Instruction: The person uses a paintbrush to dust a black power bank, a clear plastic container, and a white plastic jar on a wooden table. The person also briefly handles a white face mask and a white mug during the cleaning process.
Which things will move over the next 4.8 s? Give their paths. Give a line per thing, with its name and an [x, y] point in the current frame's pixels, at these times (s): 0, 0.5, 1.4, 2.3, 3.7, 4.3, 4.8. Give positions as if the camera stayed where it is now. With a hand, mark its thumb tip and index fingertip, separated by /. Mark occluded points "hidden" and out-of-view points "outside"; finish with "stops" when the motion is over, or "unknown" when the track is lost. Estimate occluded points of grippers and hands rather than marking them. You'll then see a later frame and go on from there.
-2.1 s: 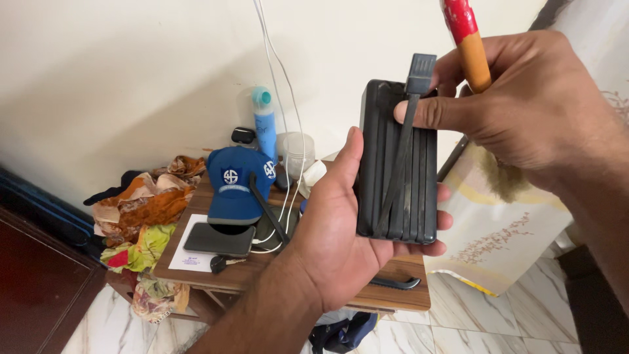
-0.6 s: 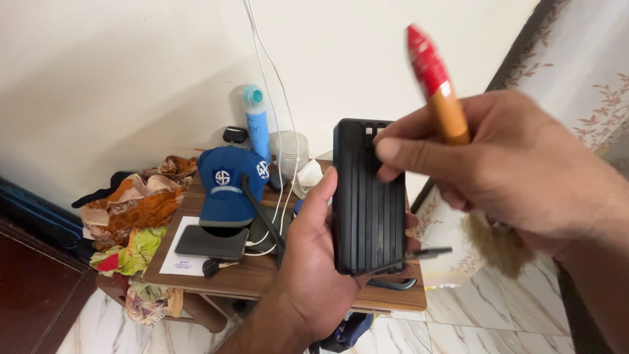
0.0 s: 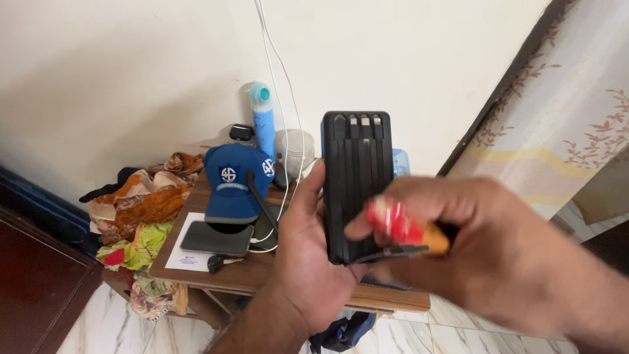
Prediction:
black power bank: [358, 185] [366, 191] [388, 204] [351, 208] [320, 236] [325, 232] [346, 201]
paintbrush with red-tipped wooden handle: [428, 236] [485, 167] [461, 136] [495, 141] [479, 248] [493, 216] [522, 117]
left hand: [311, 171]/[369, 179] [319, 165]/[394, 175] [384, 166]/[415, 174] [373, 179]/[359, 157] [365, 229]/[361, 214] [364, 226]/[359, 213] [280, 133]/[368, 161]
right hand: [380, 280]/[353, 245] [400, 184]/[406, 171] [396, 129]/[404, 124] [411, 123]/[397, 119] [399, 223]/[392, 200] [417, 214]/[412, 200] [460, 105]/[464, 80]

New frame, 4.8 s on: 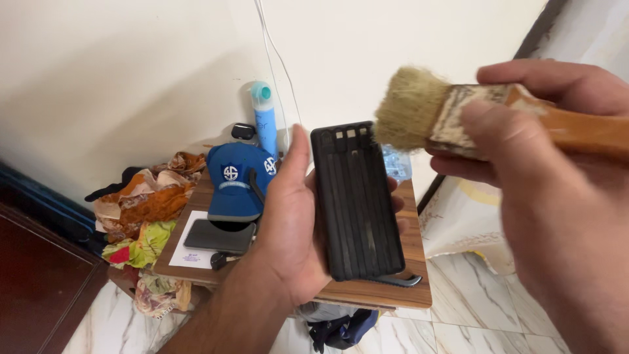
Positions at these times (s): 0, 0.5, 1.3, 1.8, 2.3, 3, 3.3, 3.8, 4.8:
black power bank: [357, 202] [349, 198] [352, 217] [352, 223] [355, 213] [349, 189] [343, 193] [350, 194] [335, 203]
paintbrush with red-tipped wooden handle: [541, 123] [498, 189] [494, 182] [447, 275] [448, 291] [508, 201] [497, 245] [513, 154] [427, 321]
left hand: [293, 132]/[380, 162] [305, 124]/[375, 157] [312, 125]/[391, 173] [310, 155]/[371, 179] [313, 139]/[376, 181] [303, 108]/[382, 147] [297, 115]/[370, 160] [311, 110]/[384, 151] [295, 132]/[361, 178]
right hand: [478, 109]/[481, 84] [409, 179]/[398, 164] [408, 166]/[399, 138] [381, 237]/[379, 202] [370, 257]/[372, 220] [433, 221]/[443, 177] [424, 236]/[427, 198] [447, 177]/[439, 150] [363, 284]/[345, 263]

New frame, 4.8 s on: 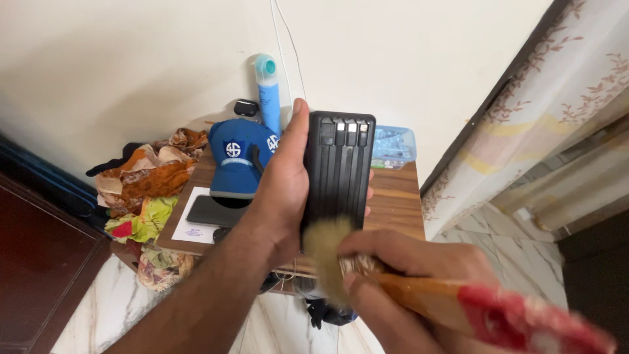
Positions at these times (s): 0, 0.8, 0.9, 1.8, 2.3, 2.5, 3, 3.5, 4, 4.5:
black power bank: [338, 179] [343, 188] [341, 184] [315, 182] [320, 180] [326, 184] [329, 175] [334, 178] [308, 175] [308, 176]
paintbrush with red-tipped wooden handle: [432, 297] [529, 101] [511, 158] [471, 268] [502, 148] [462, 189] [481, 172] [487, 179] [519, 172] [481, 194]
left hand: [296, 102]/[366, 153] [347, 91]/[367, 144] [333, 92]/[357, 143] [290, 87]/[340, 143] [286, 110]/[340, 138] [291, 114]/[347, 157] [305, 85]/[360, 128] [304, 97]/[371, 137] [277, 123]/[301, 130] [278, 142]/[297, 146]
right hand: [367, 261]/[348, 240] [471, 96]/[456, 69] [432, 165]/[424, 136] [385, 276]/[388, 252] [426, 127]/[424, 101] [367, 183]/[353, 160] [408, 164]/[385, 142] [418, 168]/[397, 144] [460, 149]/[447, 130] [408, 164]/[399, 145]

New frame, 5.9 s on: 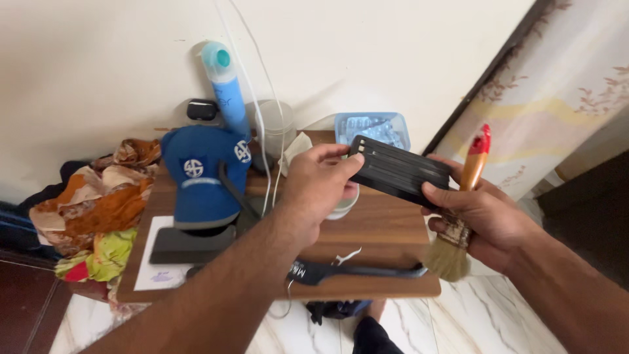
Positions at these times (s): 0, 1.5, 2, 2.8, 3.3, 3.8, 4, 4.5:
black power bank: [398, 172] [386, 128] [390, 124] stops
paintbrush with red-tipped wooden handle: [464, 202] [432, 149] [425, 157] [469, 191] [494, 205] [507, 203] [508, 202] [506, 195]
white mug: [342, 204] [342, 204] [342, 204] [343, 192] [373, 173] [403, 176] [399, 179] [386, 181]
left hand: [361, 159]/[353, 154] [363, 147]/[351, 129] [342, 140]/[326, 131] [357, 214]/[337, 176] [384, 196]/[370, 163] [405, 202]/[401, 172] [398, 205]/[395, 170] [357, 152]/[337, 156]
right hand: [427, 189]/[423, 167] [408, 140]/[411, 136] [398, 156]/[395, 159] [450, 180]/[437, 190] [480, 189]/[468, 201] [490, 189]/[478, 199] [493, 187]/[481, 198] [491, 181]/[477, 190]

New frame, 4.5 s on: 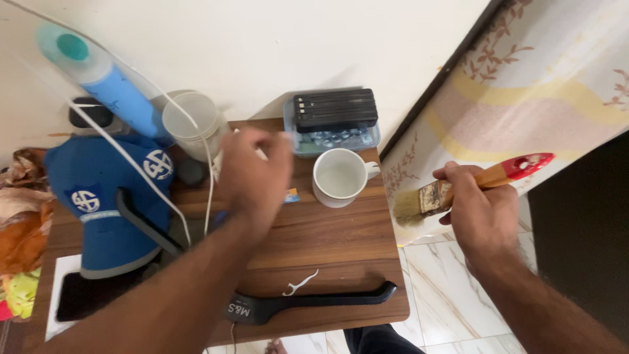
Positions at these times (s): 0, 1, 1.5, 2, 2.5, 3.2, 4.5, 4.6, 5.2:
paintbrush with red-tipped wooden handle: [470, 187] [358, 174] [325, 241] [332, 256] stops
white knitted mask-like cloth: [224, 162] [233, 133] [152, 168] [2, 212] outside outside outside outside outside
left hand: [293, 141]/[272, 145] [182, 75]/[187, 63] [66, 109]/[101, 68] outside unknown
right hand: [453, 169]/[438, 178] [328, 169]/[325, 173] [308, 227]/[316, 203] [192, 191]/[187, 167] [63, 255]/[73, 252] [166, 332]/[142, 281] outside/[319, 315] outside/[324, 337] outside

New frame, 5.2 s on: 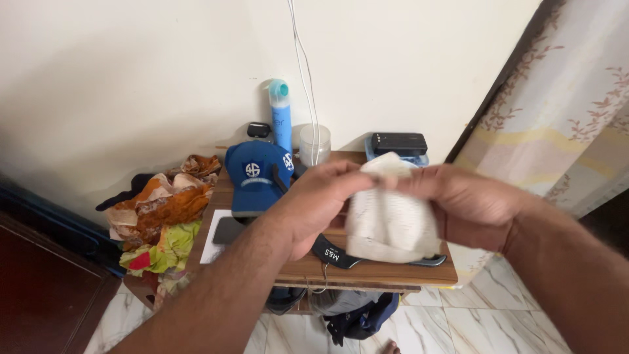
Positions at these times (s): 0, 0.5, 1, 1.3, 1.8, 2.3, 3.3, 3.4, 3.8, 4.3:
white knitted mask-like cloth: [391, 211] [352, 274] [365, 284] [343, 279] [306, 274] [304, 265] [297, 258] [296, 257] [312, 270] [313, 261]
white dental floss pick: [377, 242] [377, 242] [377, 242] [376, 247] [374, 257] [376, 254] [296, 311] [295, 306] hidden hidden
left hand: [377, 178]/[376, 187] [341, 257]/[342, 254] [348, 281]/[349, 277] [327, 279]/[326, 273] [290, 267]/[284, 263] [286, 243]/[277, 246] [292, 274]/[310, 285] [296, 277]/[307, 289] [304, 260]/[308, 267] [359, 216]/[345, 208]
right hand: [386, 171]/[373, 191] [358, 260]/[349, 258] [380, 281]/[375, 270] [365, 263]/[362, 255] [376, 261]/[374, 259] [383, 259]/[381, 255] [300, 294]/[301, 281] [306, 286]/[308, 276] [385, 266]/[388, 262] [394, 243]/[394, 222]

